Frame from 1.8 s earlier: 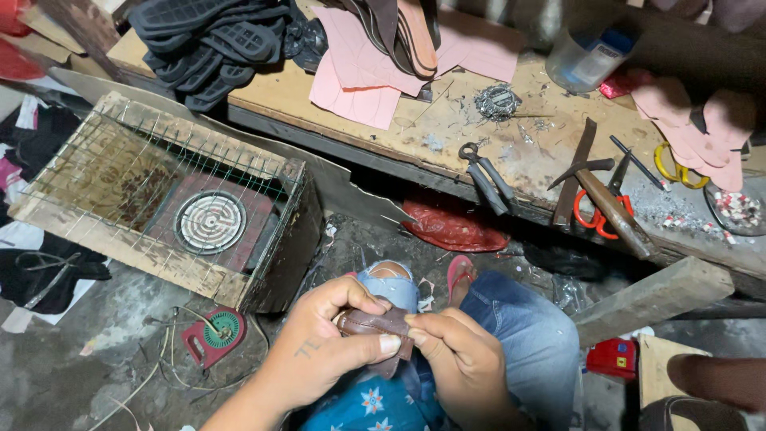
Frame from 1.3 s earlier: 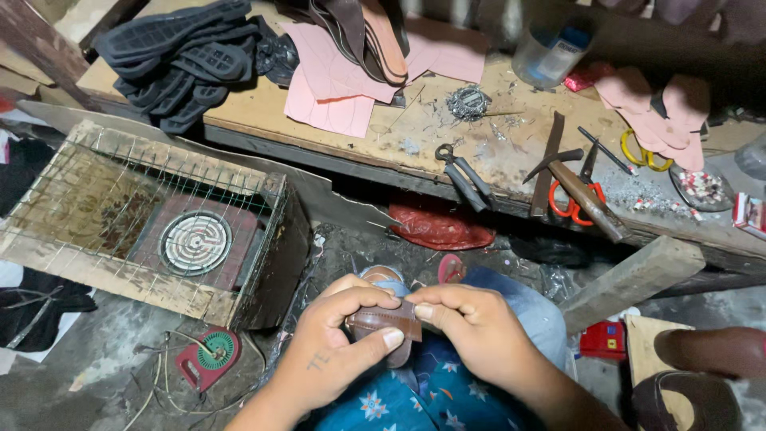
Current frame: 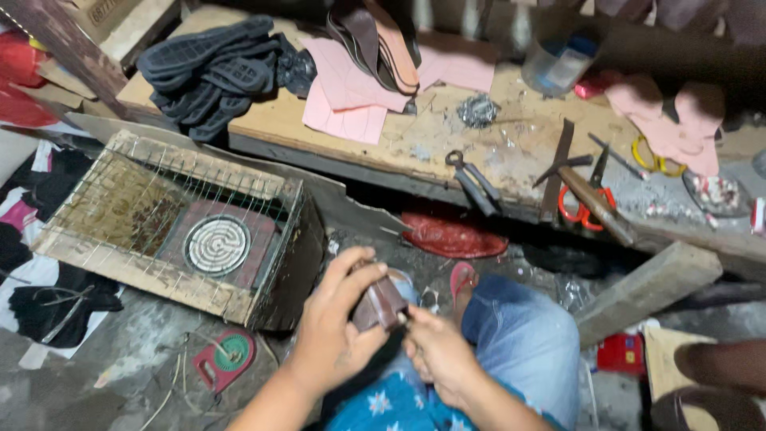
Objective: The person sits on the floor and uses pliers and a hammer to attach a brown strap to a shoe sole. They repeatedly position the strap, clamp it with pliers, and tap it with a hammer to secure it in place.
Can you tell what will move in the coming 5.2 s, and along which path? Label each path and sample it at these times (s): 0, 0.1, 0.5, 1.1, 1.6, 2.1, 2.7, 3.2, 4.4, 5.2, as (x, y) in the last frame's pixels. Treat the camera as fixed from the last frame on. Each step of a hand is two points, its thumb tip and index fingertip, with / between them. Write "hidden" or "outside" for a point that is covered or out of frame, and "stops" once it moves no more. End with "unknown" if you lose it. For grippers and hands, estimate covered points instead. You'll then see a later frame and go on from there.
brown leather shoe on wooden last: (378, 306) (374, 305) (361, 312) (436, 331) (437, 330) (433, 329) (412, 354) (390, 294) (371, 267) (396, 265)
metal pincer pliers: (473, 182) (473, 182) (473, 182) (473, 182) (473, 182) (473, 182) (473, 182) (473, 182) (471, 173) (444, 260)
thin metal rod tool: (403, 318) (400, 318) (447, 350) hidden hidden (521, 371) (468, 378) (468, 284) (503, 169) (503, 169)
left hand: (386, 317)/(374, 264) (386, 321)/(373, 269) (385, 341)/(334, 254) (513, 368)/(518, 302) (507, 374)/(533, 319) (439, 359)/(436, 288) (432, 386)/(402, 302) (409, 333)/(385, 252) (380, 255)/(353, 200) (411, 284)/(393, 218)
right hand: (406, 321)/(398, 299) (406, 325)/(394, 302) (442, 351)/(430, 347) (513, 274)/(506, 296) (544, 297)/(521, 323) (464, 398)/(476, 344) (436, 401)/(440, 333) (459, 306)/(460, 273) (471, 192)/(480, 171) (426, 276)/(438, 247)

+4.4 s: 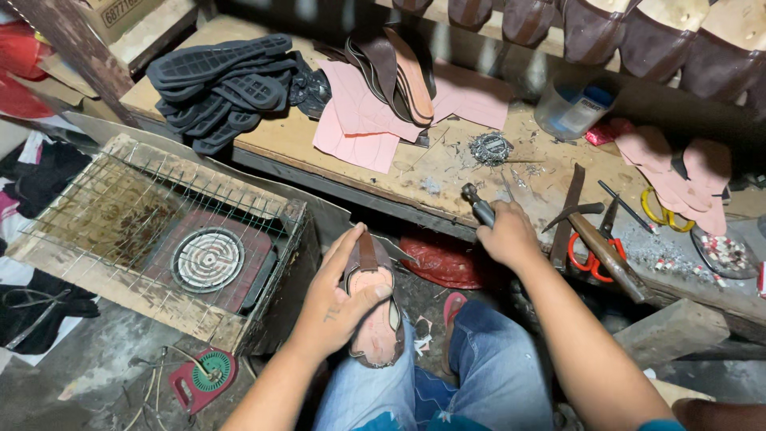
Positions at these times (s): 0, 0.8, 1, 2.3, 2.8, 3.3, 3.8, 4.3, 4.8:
brown leather shoe on wooden last: (373, 302) (401, 305) (410, 323) (415, 419) (399, 372) (377, 347) (417, 362) (427, 358) (387, 313)
metal pincer pliers: (480, 207) (454, 304) (460, 339) outside outside outside outside (482, 418) (443, 387)
left hand: (384, 290)/(360, 228) (416, 327)/(402, 254) (424, 356)/(415, 278) outside/(407, 374) (413, 391)/(386, 316) (393, 321)/(371, 251) (428, 386)/(415, 302) (428, 388)/(424, 307) (386, 333)/(380, 259)
right hand: (477, 224)/(487, 204) (430, 314)/(444, 285) (434, 338)/(456, 308) outside outside/(449, 402) outside outside/(431, 393) outside/(469, 404) (437, 407)/(436, 371)

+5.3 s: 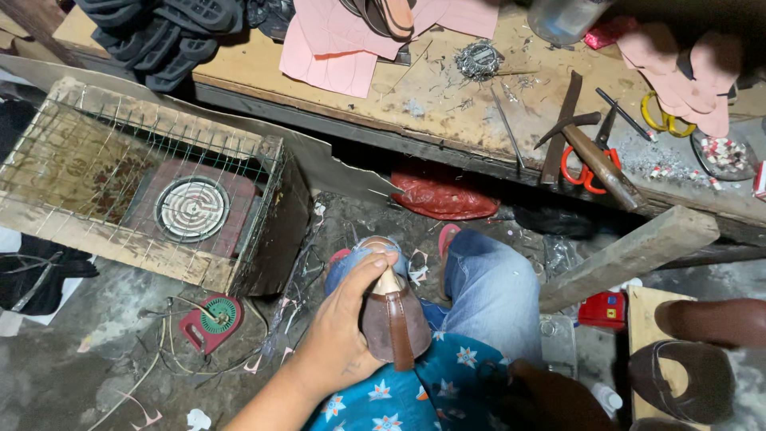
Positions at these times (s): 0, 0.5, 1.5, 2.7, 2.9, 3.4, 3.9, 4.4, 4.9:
brown leather shoe on wooden last: (394, 321) (387, 280) (385, 303) (378, 324) (378, 326) (370, 322) (409, 267) (459, 273) (437, 270)
left hand: (412, 342)/(384, 261) (394, 279)/(364, 201) (349, 250)/(345, 257) (390, 341)/(350, 297) (390, 343)/(347, 299) (381, 334)/(344, 291) (388, 296)/(372, 233) (420, 296)/(434, 252) (401, 280)/(409, 245)
right hand: (515, 404)/(515, 376) (419, 335)/(426, 266) (363, 241)/(356, 216) (413, 269)/(391, 255) (411, 275)/(389, 261) (408, 305)/(391, 288) (450, 284)/(453, 250) (517, 244)/(505, 262) (495, 352)/(511, 341)

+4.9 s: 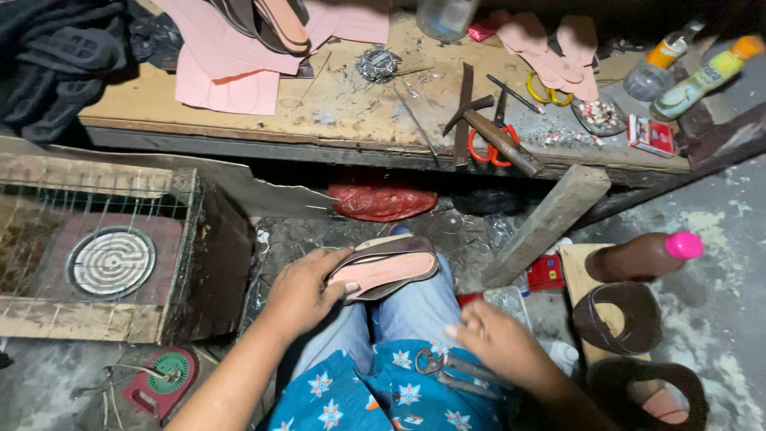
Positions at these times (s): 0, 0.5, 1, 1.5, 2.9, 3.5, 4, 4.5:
brown leather shoe on wooden last: (381, 268) (382, 264) (393, 262) (379, 268) (388, 264) (403, 260) (397, 269) (345, 278)
metal pincer pliers: (455, 372) (447, 365) (491, 337) (423, 300) (419, 297) (410, 282) (461, 322) (394, 334)
left hand: (347, 286)/(349, 250) (347, 270)/(343, 252) (391, 276)/(386, 234) (386, 295)/(389, 262) (396, 273)/(383, 255) (382, 284)/(383, 245) (399, 279)/(412, 232) (327, 279)/(277, 250)
right hand: (453, 334)/(467, 321) (448, 384)/(458, 346) (477, 343)/(465, 330) (433, 319)/(431, 283) (428, 316)/(436, 305) (412, 299)/(423, 292) (446, 319)/(439, 298) (389, 339)/(375, 326)

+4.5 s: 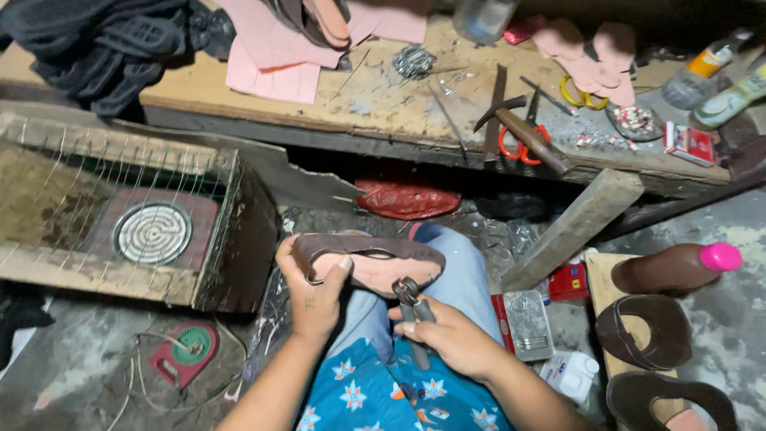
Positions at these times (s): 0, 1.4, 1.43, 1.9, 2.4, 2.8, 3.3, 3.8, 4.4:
brown leather shoe on wooden last: (369, 263) (395, 262) (395, 262) (400, 257) (401, 258) (409, 252) stops
metal pincer pliers: (414, 317) (386, 304) (384, 304) (416, 290) (417, 296) (417, 287) (432, 280) stops
left hand: (351, 262)/(306, 231) (351, 299)/(355, 258) (354, 295)/(357, 256) (370, 289)/(375, 251) (372, 293)/(378, 253) (392, 274)/(392, 236) (395, 276)/(392, 236) (407, 269)/(403, 230) (405, 272)/(400, 232)
right hand: (407, 326)/(393, 314) (387, 319)/(396, 309) (386, 319)/(396, 309) (426, 308)/(431, 289) (426, 315)/(438, 306) (432, 304)/(435, 289) (443, 297)/(452, 290) (445, 293)/(448, 275) (450, 286)/(448, 271)

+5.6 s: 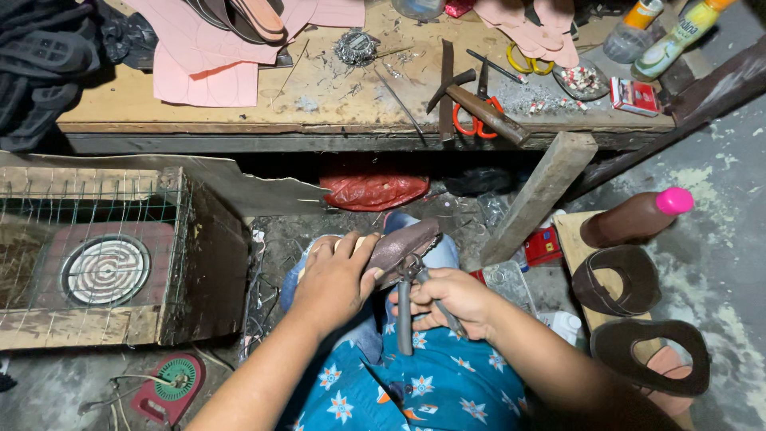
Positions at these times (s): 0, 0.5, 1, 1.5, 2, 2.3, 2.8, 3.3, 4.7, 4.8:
metal pincer pliers: (419, 299) (421, 267) (417, 265) (421, 277) (420, 274) (412, 271) (413, 270) (422, 300) (431, 301) (434, 292)
left hand: (378, 274)/(374, 235) (382, 275)/(376, 234) (381, 275)/(376, 234) (383, 279)/(378, 236) (382, 269)/(375, 228) (382, 266)/(374, 227) (390, 261)/(379, 223) (395, 272)/(387, 233) (400, 266)/(383, 241) (402, 267)/(384, 241)
right hand: (414, 292)/(398, 287) (424, 282)/(422, 256) (432, 287)/(431, 261) (441, 287)/(439, 278) (417, 296)/(416, 286) (409, 289)/(411, 259) (430, 278)/(434, 271) (424, 298)/(404, 284) (411, 287)/(406, 286) (414, 288)/(416, 292)

